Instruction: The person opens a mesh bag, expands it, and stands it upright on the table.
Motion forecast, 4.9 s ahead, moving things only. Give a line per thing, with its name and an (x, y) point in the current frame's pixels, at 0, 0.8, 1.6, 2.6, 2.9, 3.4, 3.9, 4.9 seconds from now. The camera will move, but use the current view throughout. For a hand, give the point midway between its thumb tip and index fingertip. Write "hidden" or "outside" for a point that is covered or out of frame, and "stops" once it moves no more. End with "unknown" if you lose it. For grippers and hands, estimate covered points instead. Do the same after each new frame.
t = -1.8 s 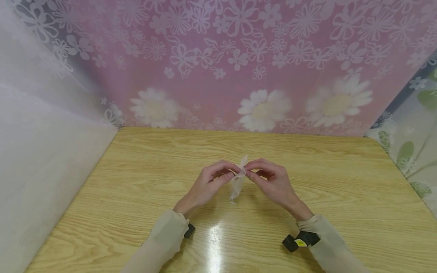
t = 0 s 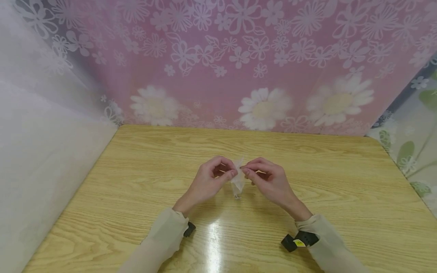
small white mesh drawstring bag: (238, 180) (240, 179) (239, 182) (236, 175) (239, 173) (235, 172) (237, 171) (238, 170)
left hand: (241, 171) (240, 168) (238, 171) (233, 170) (239, 168) (233, 165) (236, 166) (236, 168)

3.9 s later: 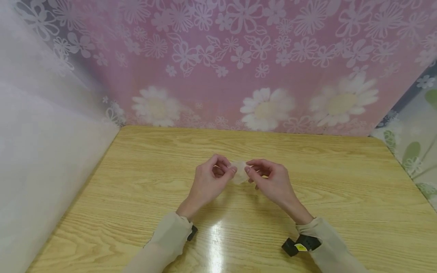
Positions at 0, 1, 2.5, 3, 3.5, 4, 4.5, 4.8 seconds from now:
small white mesh drawstring bag: (239, 172) (239, 171) (236, 157) (236, 156) (236, 156) (234, 156) (231, 155) (229, 159)
left hand: (238, 168) (238, 169) (231, 167) (232, 162) (233, 164) (230, 163) (235, 157) (232, 159)

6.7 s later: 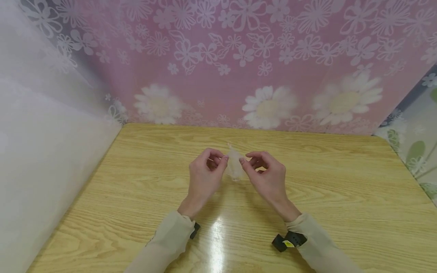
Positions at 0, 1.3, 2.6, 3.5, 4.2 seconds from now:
left hand: (231, 158) (230, 157) (232, 168) (237, 172) (233, 168)
right hand: (247, 159) (245, 162) (257, 164) (249, 164) (247, 168)

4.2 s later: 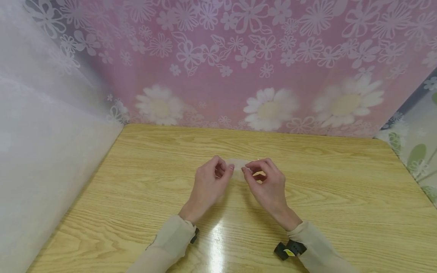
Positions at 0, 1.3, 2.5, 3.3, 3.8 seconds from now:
small white mesh drawstring bag: (238, 168) (241, 156) (243, 166) (242, 171) (240, 176)
left hand: (235, 169) (233, 159) (234, 164) (231, 167) (231, 173)
right hand: (248, 169) (258, 169) (263, 165) (260, 171) (259, 174)

